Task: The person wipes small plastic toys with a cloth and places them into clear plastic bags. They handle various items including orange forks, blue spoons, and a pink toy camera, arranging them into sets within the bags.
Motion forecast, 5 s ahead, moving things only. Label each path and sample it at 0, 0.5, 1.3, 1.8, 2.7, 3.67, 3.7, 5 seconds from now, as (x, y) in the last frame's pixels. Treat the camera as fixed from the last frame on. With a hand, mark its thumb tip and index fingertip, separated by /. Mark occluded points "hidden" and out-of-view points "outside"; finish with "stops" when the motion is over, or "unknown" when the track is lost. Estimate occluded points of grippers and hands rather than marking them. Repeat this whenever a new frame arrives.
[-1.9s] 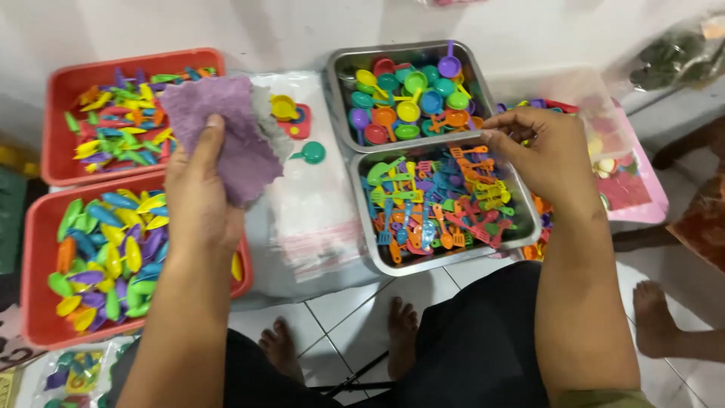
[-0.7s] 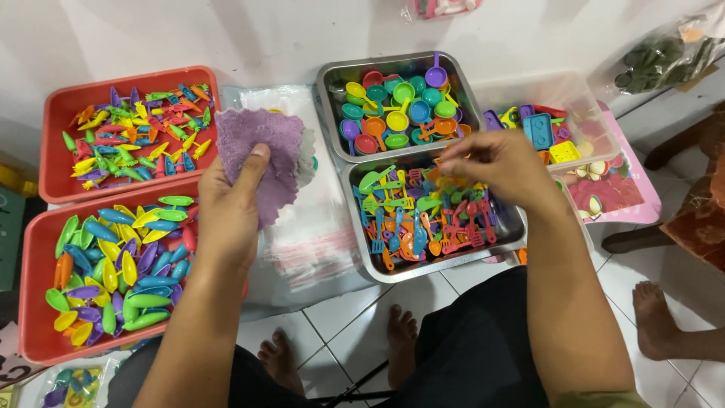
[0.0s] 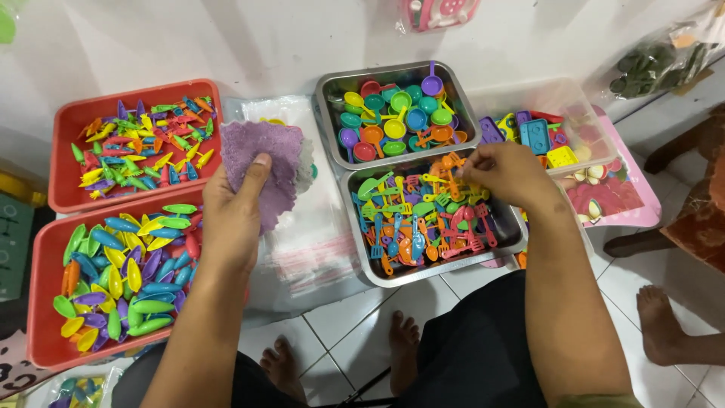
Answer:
purple cloth: (267, 168) (270, 168) (269, 166) (268, 165) (297, 178) (308, 190) (308, 191) (312, 205)
orange toy cutlery set: (446, 173) (454, 166) (432, 171) (450, 166) (453, 154) (351, 190) (351, 191) (356, 201)
left hand: (264, 153)/(267, 156) (265, 153)/(268, 156) (265, 152)/(270, 158) (263, 154)/(269, 157) (294, 166)/(299, 177) (341, 203)/(328, 191) (341, 204)/(329, 192) (340, 214)/(329, 207)
right hand: (465, 174)/(468, 176) (467, 162)/(471, 158) (458, 177)/(451, 172) (471, 172)/(467, 170) (472, 141)/(473, 134) (346, 175)/(342, 158) (346, 175)/(342, 162) (349, 189)/(342, 167)

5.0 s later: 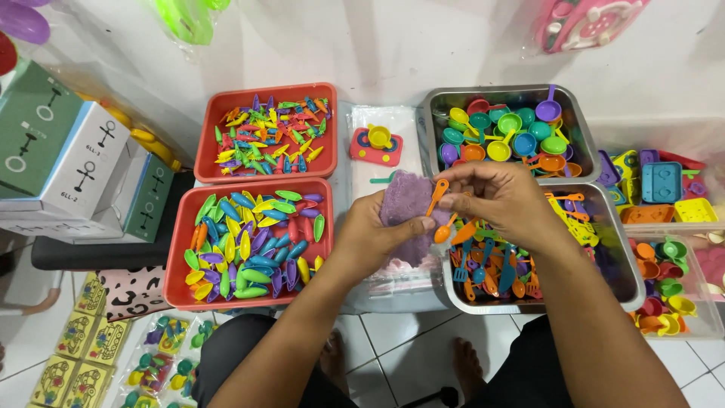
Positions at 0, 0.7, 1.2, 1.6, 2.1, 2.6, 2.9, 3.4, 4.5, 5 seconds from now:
purple cloth: (408, 213) (426, 217) (423, 223) (421, 226) (412, 216) (413, 198) (419, 197) (409, 206) stops
orange toy cutlery set: (449, 215) (456, 214) (457, 219) (460, 224) (441, 228) (449, 205) (472, 175) (434, 177) (442, 182) (445, 178)
left hand: (434, 227)/(423, 218) (420, 227)/(433, 231) (435, 225)/(421, 231) (427, 221)/(418, 238) (423, 202)/(420, 217) (406, 184)/(415, 196) (397, 178)/(414, 182) (424, 193)/(412, 196) (424, 194)/(414, 194) (417, 189)/(409, 189)
right hand: (444, 203)/(440, 180) (455, 191)/(453, 175) (449, 196)/(447, 180) (445, 201)/(446, 183) (444, 210)/(424, 186) (461, 202)/(458, 169) (504, 165)/(509, 152) (443, 196)/(449, 176) (444, 197)/(443, 187) (450, 193)/(449, 184)

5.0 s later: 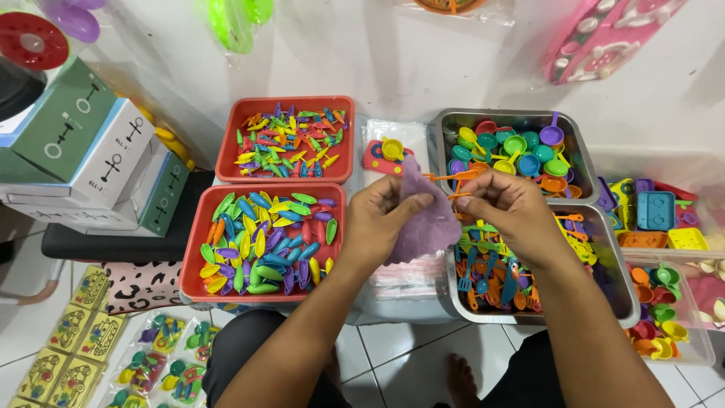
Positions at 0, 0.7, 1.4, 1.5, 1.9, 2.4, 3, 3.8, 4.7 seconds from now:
purple cloth: (425, 215) (416, 209) (424, 196) (421, 194) (435, 186) (421, 197) (421, 193) (439, 222) (430, 212)
orange toy cutlery set: (455, 190) (453, 168) (456, 165) (446, 168) (457, 164) (455, 180) (445, 167) (466, 198) (447, 183)
left hand: (430, 198)/(422, 197) (398, 187)/(412, 191) (371, 182)/(409, 175) (371, 184)/(410, 168) (421, 203)/(424, 169) (409, 183)/(416, 189) (418, 183)/(428, 176) (448, 219)/(445, 208) (441, 202)/(436, 204)
right hand: (459, 204)/(458, 196) (469, 185)/(475, 181) (465, 181)/(471, 182) (456, 187)/(464, 186) (456, 186)/(468, 183) (435, 215)/(453, 178) (444, 207)/(465, 154) (479, 194)/(473, 179) (456, 200)/(463, 186)

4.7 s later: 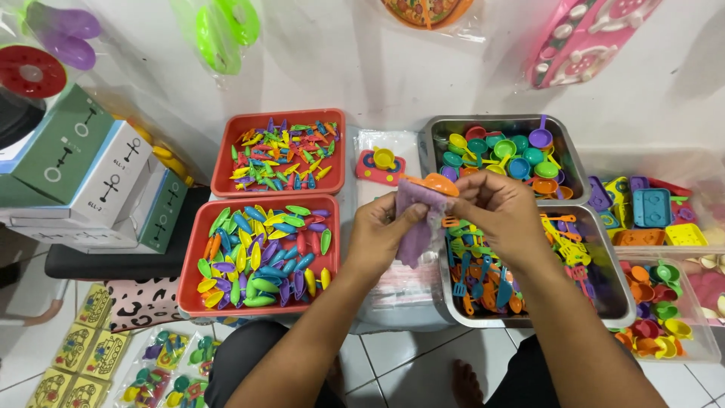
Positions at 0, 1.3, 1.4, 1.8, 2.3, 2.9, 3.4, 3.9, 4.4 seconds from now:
purple cloth: (418, 218) (342, 174) (345, 175) (350, 181) (364, 181) (434, 226) (482, 186) (474, 188) (474, 181)
orange toy cutlery set: (437, 188) (409, 261) (409, 263) (386, 220) stops
left hand: (428, 208)/(425, 209) (330, 164)/(331, 169) (326, 161)/(334, 168) (336, 168)/(342, 162) (357, 168)/(355, 165) (413, 230)/(418, 209) (313, 186)/(317, 167) (313, 166)/(304, 157) (391, 174)/(390, 155)
right hand: (444, 204)/(450, 191) (423, 260)/(410, 241) (421, 264)/(408, 246) (477, 279)/(484, 309) unknown

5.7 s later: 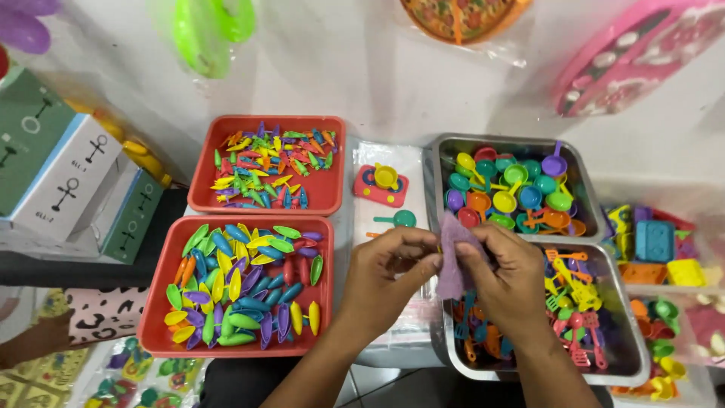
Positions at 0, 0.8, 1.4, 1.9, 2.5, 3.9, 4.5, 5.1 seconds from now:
purple cloth: (457, 254) (470, 231) (431, 237) (452, 236) (436, 244) (484, 213) (489, 216) (491, 217)
small yellow toy piece: hidden (439, 239) (427, 238) (443, 234) (421, 229) (402, 253) stops
left hand: (437, 265)/(436, 247) (436, 248)/(432, 236) (427, 255)/(426, 243) (438, 266)/(432, 233) (425, 237)/(423, 226) (268, 280)/(263, 254) (285, 256)/(293, 231) (265, 272)/(264, 239)
right hand: (458, 251)/(458, 246) (495, 225)/(478, 222) (445, 249)/(440, 229) (453, 251)/(452, 242) (448, 242)/(436, 221) (511, 212)/(499, 192) stops

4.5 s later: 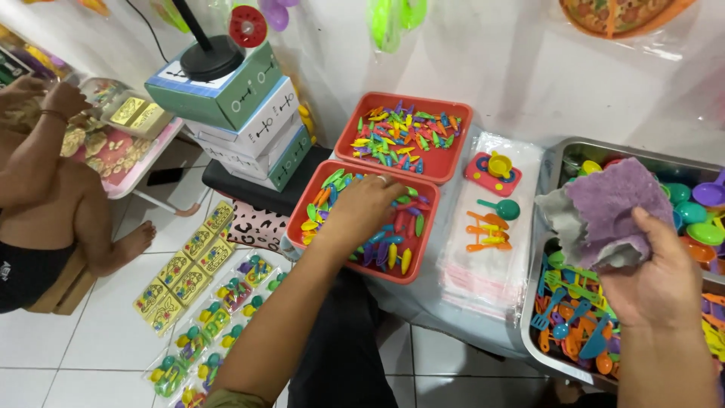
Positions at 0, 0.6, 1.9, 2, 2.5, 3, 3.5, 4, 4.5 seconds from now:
purple cloth: (606, 214) (608, 216) (585, 205) (575, 200) (542, 232) (537, 253) (536, 256) (548, 238) (547, 233)
blue toy piece: hidden hidden (443, 216) (493, 224) hidden hidden hidden (521, 225) (522, 229)
left hand: (390, 206)/(402, 187) (372, 209)/(378, 182) (433, 220)/(449, 197) (482, 221)/(495, 203) (538, 229)/(531, 216) (504, 235)/(512, 225) (500, 241)/(517, 231) (507, 241)/(524, 214) (519, 241)/(523, 215)
right hand: (642, 215)/(625, 190) (642, 215)/(627, 192) (619, 214)/(604, 198) (599, 209)/(593, 202) (550, 250)/(550, 219) (539, 259)/(531, 229) (533, 261)/(535, 240) (543, 245)/(544, 225) (560, 226)/(545, 238)

